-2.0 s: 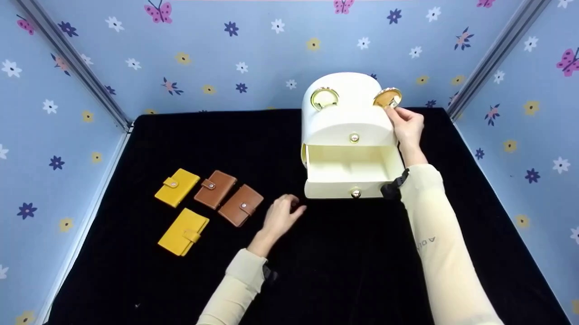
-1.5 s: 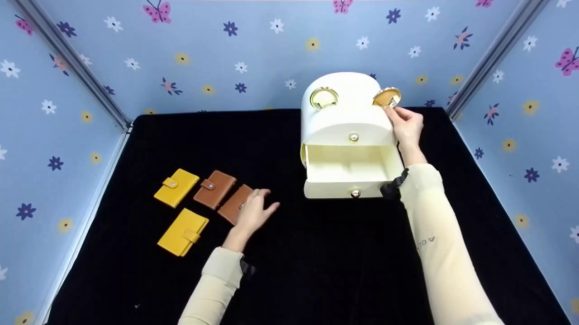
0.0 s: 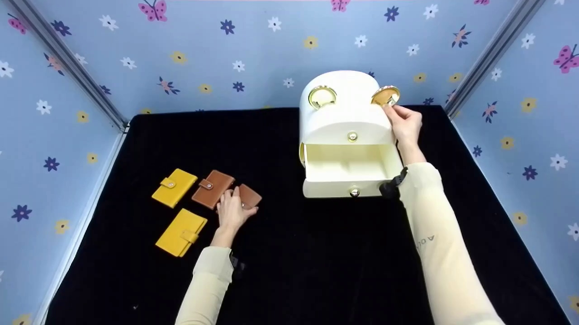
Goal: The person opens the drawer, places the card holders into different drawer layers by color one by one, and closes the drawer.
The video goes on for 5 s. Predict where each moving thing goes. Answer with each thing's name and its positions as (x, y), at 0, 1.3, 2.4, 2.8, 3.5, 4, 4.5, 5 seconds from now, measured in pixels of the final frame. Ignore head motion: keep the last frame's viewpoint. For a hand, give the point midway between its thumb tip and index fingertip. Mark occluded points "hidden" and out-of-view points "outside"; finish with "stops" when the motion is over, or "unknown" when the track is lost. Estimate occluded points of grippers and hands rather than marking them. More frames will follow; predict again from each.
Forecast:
brown leather card holder: (242, 202) (256, 186) (306, 157) (329, 151) (345, 150) (341, 165) (335, 171) (335, 171)
left hand: (241, 192) (251, 178) (302, 151) (324, 145) (340, 145) (343, 151) (325, 155) (296, 155)

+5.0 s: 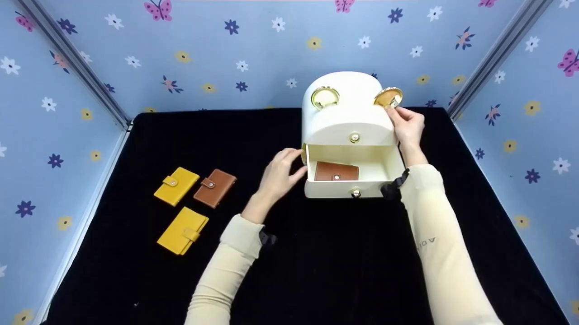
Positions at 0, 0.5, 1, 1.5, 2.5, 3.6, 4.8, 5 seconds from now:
brown leather card holder: (215, 188) (215, 188) (215, 188) (217, 184) (220, 183) (230, 177) (264, 168) (272, 167)
left hand: (298, 155) (264, 158) (239, 164) (222, 172) (217, 176) (226, 170) (258, 163) (266, 162)

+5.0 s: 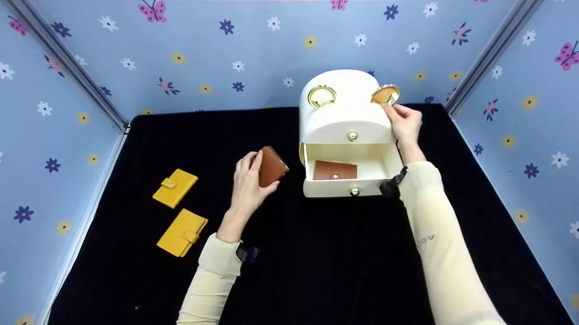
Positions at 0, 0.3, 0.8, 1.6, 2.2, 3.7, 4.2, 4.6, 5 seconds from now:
brown leather card holder: (270, 167) (283, 164) (310, 157) (344, 151) (343, 164) (334, 155) stops
left hand: (263, 162) (277, 159) (305, 152) (339, 146) (343, 152) (349, 188) stops

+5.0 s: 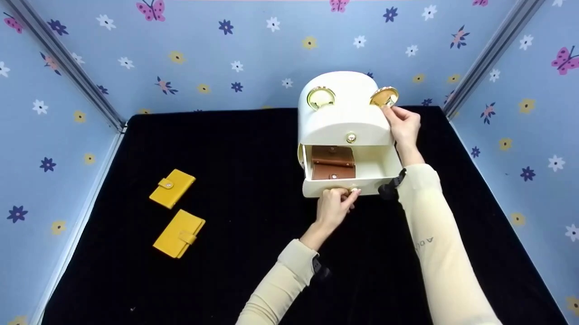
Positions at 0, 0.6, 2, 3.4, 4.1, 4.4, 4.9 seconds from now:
white rectangular drawer with gold knob: (352, 175) (349, 166) (347, 155) stops
left hand: (350, 192) (346, 176) (340, 160) (336, 174) (337, 173) (337, 175) (339, 182)

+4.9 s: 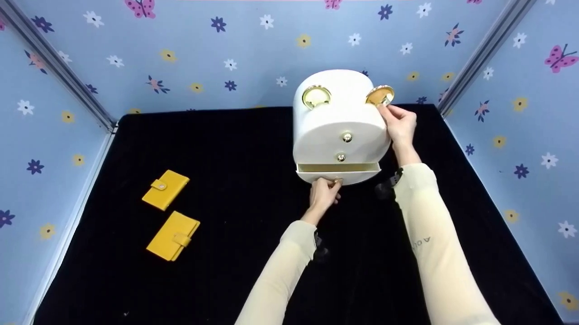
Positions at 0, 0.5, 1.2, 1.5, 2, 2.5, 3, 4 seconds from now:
white curved drawer with gold knob: (338, 173) (340, 179) (341, 187) (342, 189) stops
left hand: (335, 181) (337, 193) (339, 208) (339, 213) (341, 218) (340, 222) (332, 222) (285, 218)

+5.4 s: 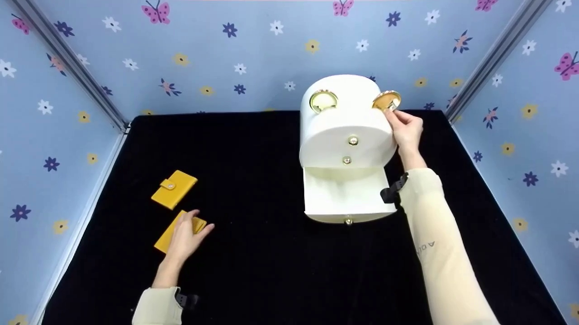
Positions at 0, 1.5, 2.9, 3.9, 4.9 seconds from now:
yellow leather card holder: (179, 233) (186, 225) (213, 206) (262, 182) (321, 179)
left hand: (200, 213) (182, 218) (209, 200) (258, 177) (318, 173)

